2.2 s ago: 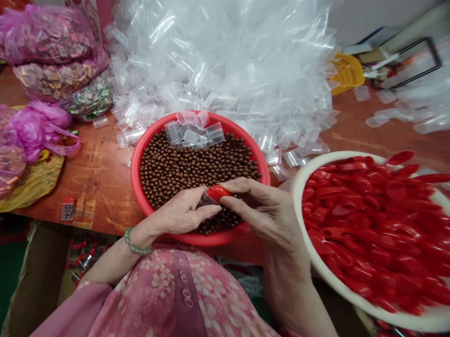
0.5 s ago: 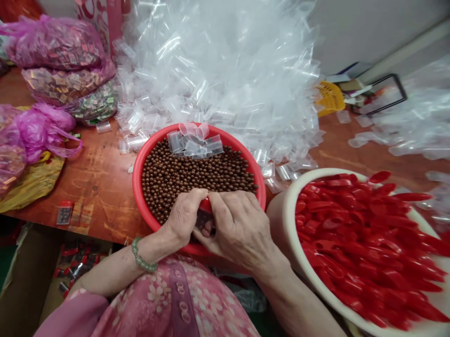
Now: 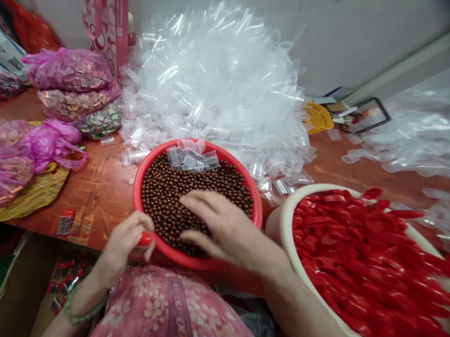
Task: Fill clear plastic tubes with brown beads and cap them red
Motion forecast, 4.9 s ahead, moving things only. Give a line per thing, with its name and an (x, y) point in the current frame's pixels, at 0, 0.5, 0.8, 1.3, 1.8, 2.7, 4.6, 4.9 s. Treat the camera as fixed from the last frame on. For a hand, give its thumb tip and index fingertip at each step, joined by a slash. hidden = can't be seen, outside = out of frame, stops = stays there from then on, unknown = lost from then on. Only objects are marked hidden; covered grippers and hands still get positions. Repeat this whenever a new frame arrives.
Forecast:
clear plastic tube: hidden (190, 163) (199, 191) (217, 208) (202, 204) (192, 190) (202, 200) (196, 195)
left hand: (144, 226)/(151, 234) (71, 244)/(71, 237) (178, 234)/(175, 206) (185, 204)/(181, 188) (186, 204)/(187, 185) (200, 197)/(205, 187) (209, 224)/(216, 190) (212, 211)/(207, 197)
right hand: (183, 223)/(178, 201) (187, 173)/(189, 158) (192, 200)/(196, 190) (211, 212)/(212, 210) (202, 215)/(197, 205) (197, 202)/(201, 191) (316, 231)/(318, 215) (213, 219)/(209, 212)

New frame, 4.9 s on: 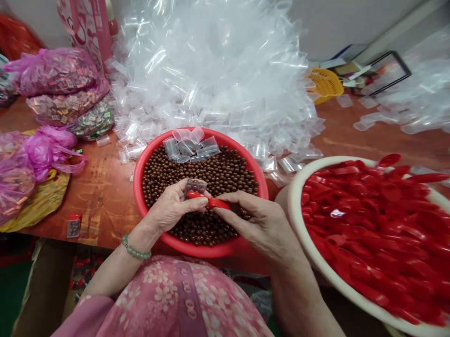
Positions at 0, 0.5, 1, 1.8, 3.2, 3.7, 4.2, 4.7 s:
clear plastic tube: (195, 187) (193, 194) (194, 196) (198, 200) (193, 194) (193, 194) (188, 196) (188, 196)
red plastic cap: (210, 201) (208, 216) (211, 209) (221, 189) (219, 188) (198, 181) (195, 177) (201, 177)
left hand: (212, 201)/(207, 187) (216, 213)/(205, 194) (213, 210)/(208, 201) (216, 210)/(210, 208) (208, 202)/(206, 197) (203, 206)/(205, 201) (177, 168)/(200, 194) (181, 169)/(203, 195)
right hand: (215, 209)/(211, 202) (208, 220)/(207, 206) (209, 210)/(208, 206) (223, 193)/(222, 181) (222, 191)/(214, 183) (203, 183)/(197, 175) (198, 178)/(196, 171) (204, 178)/(201, 171)

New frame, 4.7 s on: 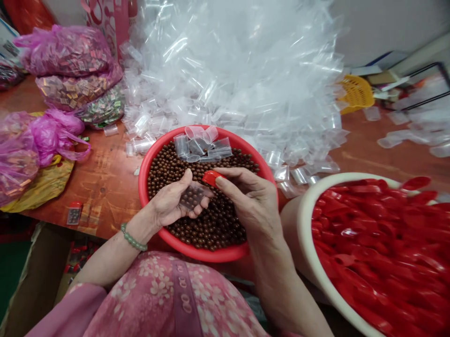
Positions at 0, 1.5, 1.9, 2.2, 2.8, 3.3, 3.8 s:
clear plastic tube: (195, 196) (186, 194) (182, 195) (178, 195) (172, 192) (174, 202) (190, 205)
red plastic cap: (212, 178) (195, 180) (190, 181) (189, 182) (181, 181) (180, 185) (193, 190)
left hand: (191, 167)/(212, 197) (186, 162)/(200, 193) (180, 164)/(195, 196) (180, 162)/(197, 193) (173, 162)/(191, 194) (171, 162)/(199, 197) (209, 198)/(204, 201)
right hand: (215, 179)/(212, 172) (202, 183)/(196, 176) (193, 190)/(194, 180) (192, 190)/(196, 178) (178, 201)/(185, 183) (180, 207)/(181, 175) (187, 212)/(191, 184)

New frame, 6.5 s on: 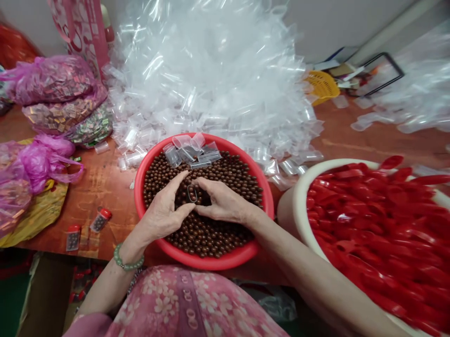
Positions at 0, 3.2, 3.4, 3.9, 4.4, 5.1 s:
clear plastic tube: (195, 193) (196, 204) (199, 209) (194, 213) (190, 207) (201, 204)
red plastic cap: hidden hidden (216, 198) (199, 205) (199, 192) (221, 191)
left hand: (191, 205)/(191, 172) (208, 222)/(214, 197) (213, 221)/(213, 213) (208, 224)/(210, 225) (204, 219)/(207, 213) (228, 214)/(213, 203)

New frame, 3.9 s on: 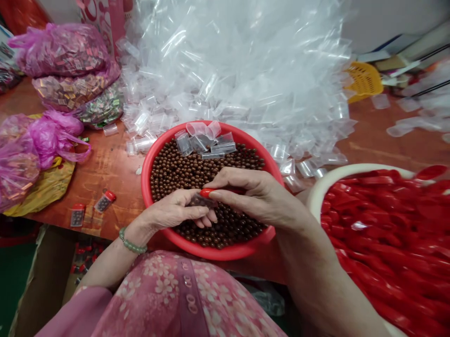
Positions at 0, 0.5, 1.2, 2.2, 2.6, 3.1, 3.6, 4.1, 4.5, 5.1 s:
clear plastic tube: (202, 200) (198, 194) (209, 193) (207, 192) (207, 195) (211, 199) (211, 200) (212, 201) (212, 203) (208, 197)
red plastic cap: (208, 193) (210, 180) (234, 180) (222, 196) (220, 199) (225, 209) (224, 211) (233, 189) (218, 189) (227, 181)
left hand: (217, 212)/(216, 214) (213, 206)/(214, 202) (238, 205)/(223, 193) (212, 201)/(216, 195) (212, 204)/(214, 196) (220, 208)/(218, 204) (220, 208)/(216, 205) (234, 214)/(223, 209) (237, 214)/(223, 214) (229, 207)/(223, 199)
right hand: (211, 193)/(209, 196) (213, 180)/(207, 170) (236, 167)/(245, 159) (222, 197)/(213, 188) (214, 203)/(209, 196) (228, 204)/(223, 203) (224, 208)/(223, 207) (234, 190)/(232, 180) (216, 190)/(216, 186) (229, 184)/(230, 176)

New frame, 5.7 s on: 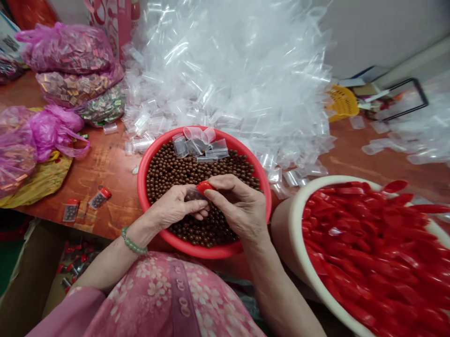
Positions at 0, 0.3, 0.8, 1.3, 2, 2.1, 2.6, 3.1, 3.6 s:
clear plastic tube: (195, 196) (196, 197) (191, 195) (185, 195) (186, 198) (185, 197) (188, 201) (131, 183) (94, 172)
red plastic cap: (204, 188) (208, 187) (201, 185) (198, 189) (192, 181) (194, 185) (192, 190) (143, 179) (104, 170)
clear plastic tube: hidden hidden hidden hidden (216, 153) (216, 153) (216, 153) (216, 153) (206, 162)
left hand: (220, 205)/(211, 205) (219, 208)/(214, 205) (216, 209)/(206, 209) (216, 211)/(203, 214) (205, 181)/(207, 209) (194, 165)/(207, 204) (190, 183)/(198, 200) unknown
right hand: (206, 192)/(207, 188) (211, 191)/(214, 186) (207, 190)/(208, 185) (199, 205)/(201, 192) (186, 208)/(195, 180) (186, 209)/(193, 179) (187, 213)/(187, 184) (203, 172)/(199, 165) (205, 168)/(203, 171)

